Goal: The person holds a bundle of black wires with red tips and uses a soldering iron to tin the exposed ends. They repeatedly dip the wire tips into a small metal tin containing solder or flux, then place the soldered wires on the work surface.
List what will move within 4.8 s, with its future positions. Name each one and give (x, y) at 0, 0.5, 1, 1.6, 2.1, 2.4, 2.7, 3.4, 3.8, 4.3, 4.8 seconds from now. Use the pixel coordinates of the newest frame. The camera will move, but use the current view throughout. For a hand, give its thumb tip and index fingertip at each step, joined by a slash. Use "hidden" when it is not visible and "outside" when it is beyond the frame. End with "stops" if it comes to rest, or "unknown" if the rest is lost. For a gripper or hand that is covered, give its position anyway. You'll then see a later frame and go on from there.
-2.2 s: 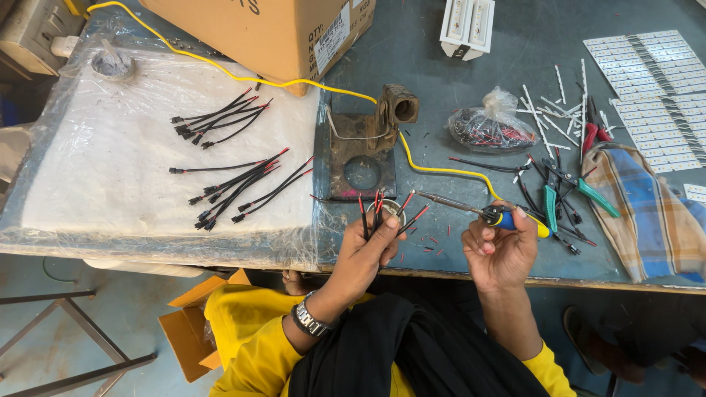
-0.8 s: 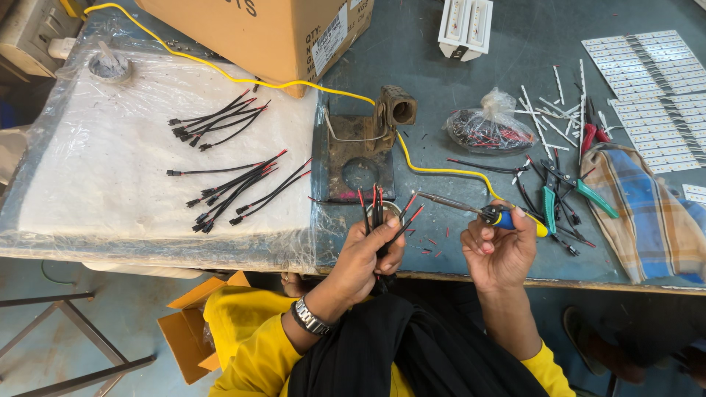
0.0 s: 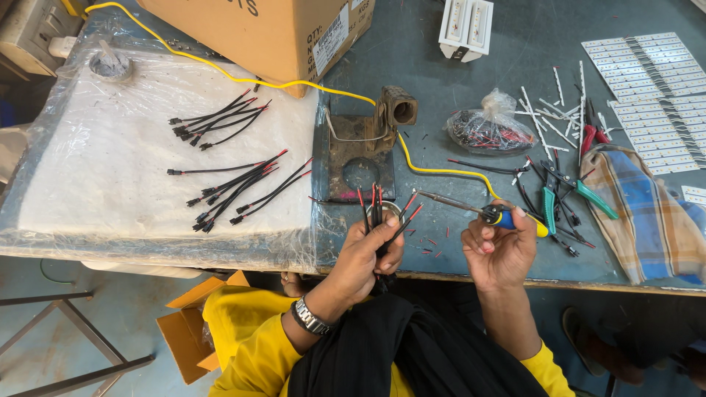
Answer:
blue and yellow soldering iron: (493, 215) (512, 212) (491, 223) (490, 222) (497, 222) (496, 223) (496, 222) (506, 219) (497, 219) (497, 221) (507, 220)
bundle of black wires with red tips: (379, 225) (379, 218) (368, 217) (370, 215) (374, 213) stops
left hand: (393, 218)/(394, 241) (388, 217)/(388, 217) (373, 214)/(376, 221) (380, 215)/(377, 224) (382, 215)/(380, 222) (384, 215)/(385, 216) (385, 216)/(387, 216) (384, 216)/(384, 216) (387, 218)/(382, 220) (388, 217)/(385, 219) (383, 219)/(379, 213)
right hand: (520, 210)/(497, 207) (543, 210)/(520, 208) (526, 226)/(503, 219) (525, 225)/(502, 217) (533, 225)/(510, 217) (530, 226)/(509, 217) (531, 226)/(508, 218) (542, 223)/(519, 215) (534, 222)/(510, 214) (531, 222)/(509, 216) (544, 222)/(519, 214)

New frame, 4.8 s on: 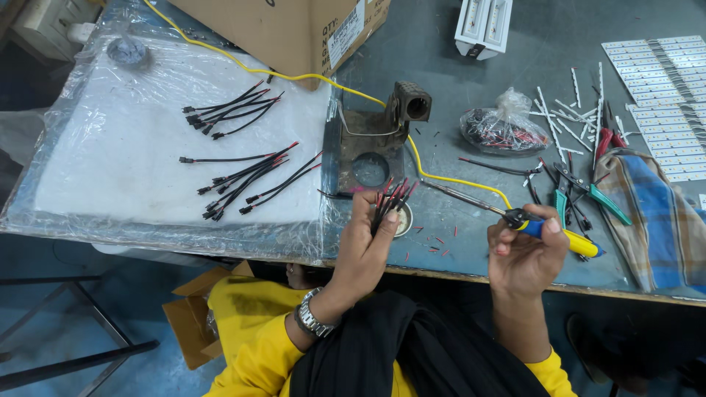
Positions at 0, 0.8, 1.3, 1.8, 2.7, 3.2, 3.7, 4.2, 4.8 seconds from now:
blue and yellow soldering iron: (517, 221) (503, 225) (504, 222) (502, 220) (507, 218) (512, 213) (520, 225) (508, 218) (510, 219)
bundle of black wires with red tips: (386, 207) (384, 202) (387, 203) (387, 203) (385, 201) (390, 212) (392, 219) (399, 225) (404, 224)
left hand: (393, 214)/(388, 208) (388, 211)/(381, 209) (392, 212)/(383, 210) (392, 211)/(386, 210) (387, 211)/(381, 210) (389, 215)/(388, 218) (392, 222)/(388, 221) (401, 225)/(405, 225) (406, 224)/(406, 222)
right hand: (555, 224)/(531, 216) (541, 228)/(517, 219) (542, 226)/(516, 217) (540, 224)/(515, 215) (542, 222)/(517, 212) (547, 214)/(522, 206) (560, 229)/(531, 221) (539, 214)/(515, 208) (540, 215)/(517, 210)

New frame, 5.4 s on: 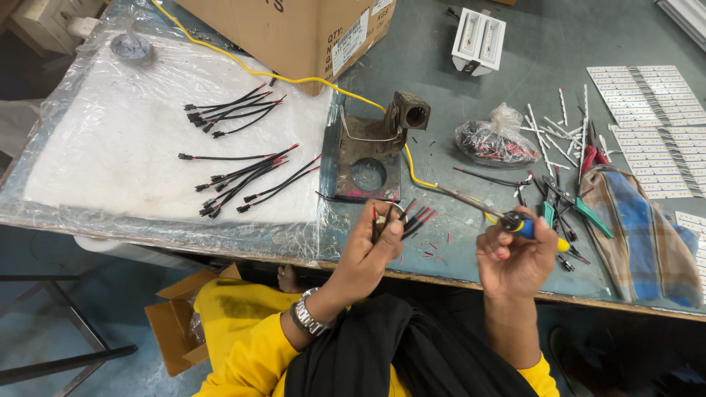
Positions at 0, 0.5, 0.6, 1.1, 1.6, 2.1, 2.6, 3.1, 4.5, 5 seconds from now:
blue and yellow soldering iron: (513, 223) (500, 257) (497, 257) (492, 255) (496, 252) (499, 250) (501, 254) (487, 251) (474, 258) (469, 257)
bundle of black wires with red tips: (395, 224) (383, 211) (382, 210) (382, 210) (383, 209) (384, 205) (378, 212) (372, 213) stops
left hand: (397, 223)/(394, 225) (385, 215)/(375, 211) (385, 215)/(375, 211) (386, 216)/(376, 214) (382, 211)/(374, 211) (379, 211)/(374, 210) (369, 213)/(364, 217) (370, 219)/(362, 221) stops
right hand: (545, 223)/(520, 217) (534, 276)/(518, 255) (529, 277)/(514, 255) (520, 274)/(510, 251) (525, 273)/(518, 250) (529, 271)/(518, 247) (537, 273)/(520, 253) (522, 265)/(505, 248) (498, 278)/(489, 252) (493, 281)/(484, 254)

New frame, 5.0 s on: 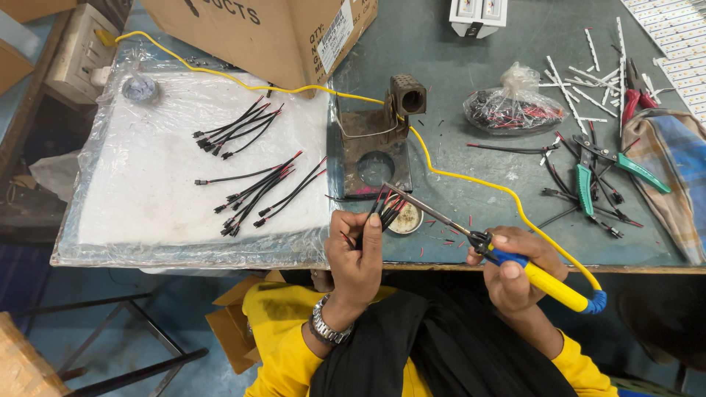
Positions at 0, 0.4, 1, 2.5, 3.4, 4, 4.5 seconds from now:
blue and yellow soldering iron: (485, 245) (516, 219) (499, 219) (501, 219) (519, 210) (504, 212) (501, 212)
bundle of black wires with red tips: (378, 213) (372, 219) (375, 232) (378, 233) (385, 225) stops
left hand: (375, 221)/(369, 226) (368, 218)/(365, 224) (376, 221)/(381, 234) (381, 220)/(382, 237) (383, 213)/(382, 231) stops
right hand: (513, 268)/(502, 238) (559, 228)/(534, 216) (537, 220)/(510, 214) (536, 220)/(510, 215) (559, 211)/(532, 204) (542, 214)/(516, 206) (538, 212)/(514, 205)

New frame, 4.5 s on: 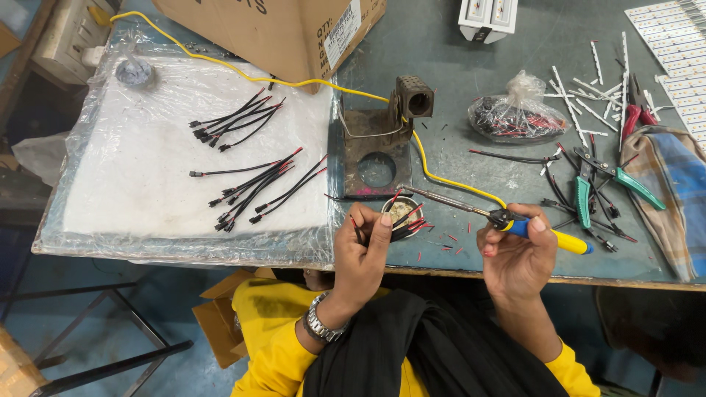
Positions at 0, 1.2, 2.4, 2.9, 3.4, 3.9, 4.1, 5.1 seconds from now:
blue and yellow soldering iron: (502, 221) (515, 215) (553, 213) (527, 222) (510, 235) stops
bundle of black wires with red tips: (388, 226) (374, 219) hidden (236, 136) stops
single black wire with red tip: hidden hidden hidden (363, 233) (380, 227) (388, 226) stops
left hand: (386, 220)/(380, 232) (372, 212)/(374, 223) unknown
right hand: (539, 223)/(515, 215) (554, 219)/(528, 211) (592, 222)/(561, 215) (566, 227)/(538, 224) (548, 235)/(522, 230) stops

